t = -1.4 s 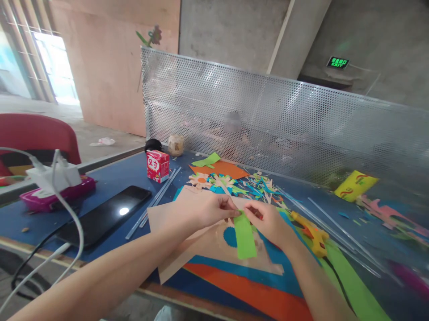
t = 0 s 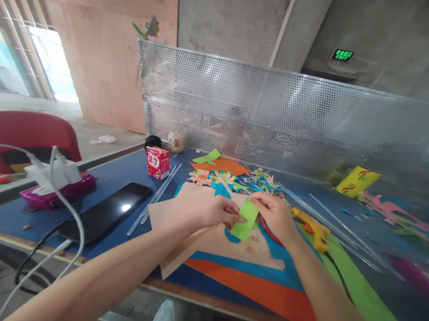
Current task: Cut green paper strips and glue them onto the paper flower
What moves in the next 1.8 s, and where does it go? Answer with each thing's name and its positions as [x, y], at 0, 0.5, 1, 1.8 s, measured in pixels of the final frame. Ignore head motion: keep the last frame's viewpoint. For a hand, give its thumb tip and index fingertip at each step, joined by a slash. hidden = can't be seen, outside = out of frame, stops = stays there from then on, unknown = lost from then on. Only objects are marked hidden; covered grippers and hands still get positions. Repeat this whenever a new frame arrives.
light green paper strip: [245, 220] [245, 208] [238, 194] [232, 183]
red and yellow scissors: [264, 225] [264, 225] [264, 225] [277, 195]
left hand: [252, 225]/[243, 221] [243, 213]/[238, 216] [236, 196]/[234, 201] [233, 187]/[231, 192]
right hand: [251, 198]/[250, 205] [276, 185]/[274, 187] [287, 248]/[288, 248] [272, 198]/[278, 202]

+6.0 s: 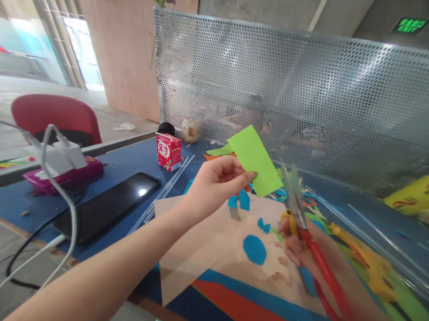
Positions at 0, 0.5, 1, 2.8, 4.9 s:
light green paper strip: [255, 160] [262, 165] [256, 160] [262, 257] [267, 177]
red and yellow scissors: [304, 232] [310, 233] [304, 235] [313, 221] [352, 217]
left hand: [259, 175]/[255, 180] [263, 181]/[259, 186] [257, 173]/[256, 177] [286, 233]/[260, 239] [270, 194]/[266, 199]
right hand: [285, 228]/[280, 231] [291, 233]/[283, 236] [283, 238]/[279, 241] [276, 232]/[286, 222] [311, 216]/[306, 220]

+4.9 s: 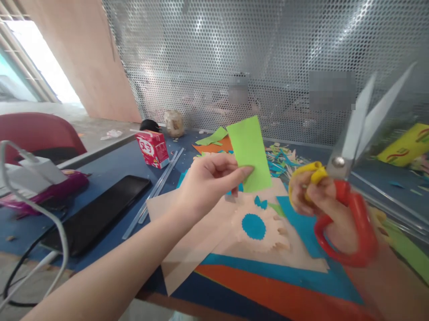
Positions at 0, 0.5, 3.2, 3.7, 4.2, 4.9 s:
light green paper strip: [249, 153] [261, 179] [230, 141] stops
red and yellow scissors: [340, 177] [319, 186] [294, 207] [294, 206] [291, 205] [287, 203]
left hand: [254, 171]/[252, 176] [272, 193]/[270, 187] [229, 147]/[226, 156] [228, 147]/[226, 156] [229, 148]/[225, 157] [229, 147]/[227, 153]
right hand: [300, 184]/[296, 189] [279, 200]/[283, 195] [270, 211]/[276, 212] [271, 210]/[275, 214] unknown

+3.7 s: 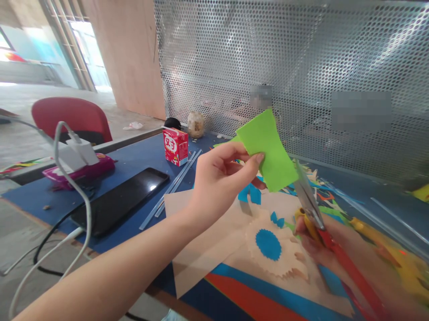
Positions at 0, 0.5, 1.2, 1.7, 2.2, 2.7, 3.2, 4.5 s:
light green paper strip: [269, 151] [268, 152] [267, 153] [267, 158] [266, 159] [269, 161] [269, 163] [266, 166]
red and yellow scissors: [321, 232] [318, 229] [314, 226] [312, 225] [309, 223] [311, 222] [312, 222] [307, 220]
left hand: [265, 157]/[262, 166] [266, 159]/[260, 168] [265, 158]/[260, 163] [263, 159]/[260, 166] [263, 160]/[256, 169] [265, 163]/[258, 174] stops

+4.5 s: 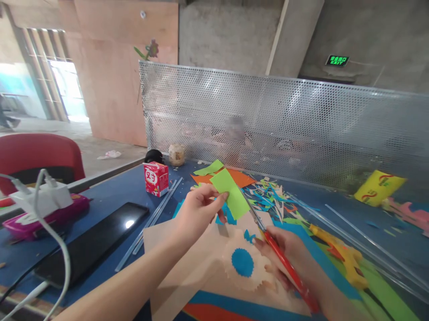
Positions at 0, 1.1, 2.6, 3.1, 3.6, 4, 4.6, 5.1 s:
light green paper strip: [231, 193] [233, 198] [236, 202] [237, 206] [228, 198] [232, 197] [245, 215] [239, 238]
red and yellow scissors: [266, 234] [263, 233] [262, 233] [282, 222] [300, 211] [273, 220] [277, 225] [269, 240]
left hand: [228, 193]/[224, 201] [235, 198]/[226, 206] [237, 203]/[230, 208] [239, 206]/[231, 212] [229, 201]/[229, 201] [238, 205]/[227, 208] [254, 221]/[252, 222] [250, 218]/[248, 209]
right hand: [246, 239]/[268, 250] [246, 234]/[264, 249] [253, 237]/[250, 234] unknown

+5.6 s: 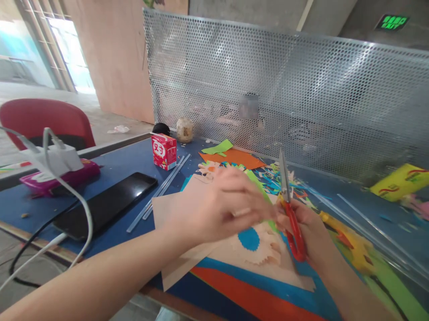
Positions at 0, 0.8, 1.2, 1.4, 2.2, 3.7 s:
light green paper strip: [261, 190] [265, 192] [262, 183] [243, 156] [243, 155] [240, 156]
red and yellow scissors: [288, 205] [303, 207] [312, 205] [301, 207] [292, 220] [284, 222]
left hand: [268, 214]/[280, 222] [261, 192]/[253, 199] [267, 199]/[253, 202] [249, 170]/[244, 175] [249, 172]/[241, 175] [251, 172]/[252, 172]
right hand: [269, 216]/[276, 211] [273, 212]/[281, 208] [279, 207]/[284, 208] [283, 207]/[282, 212] [272, 226]/[275, 228] [266, 226]/[270, 231]

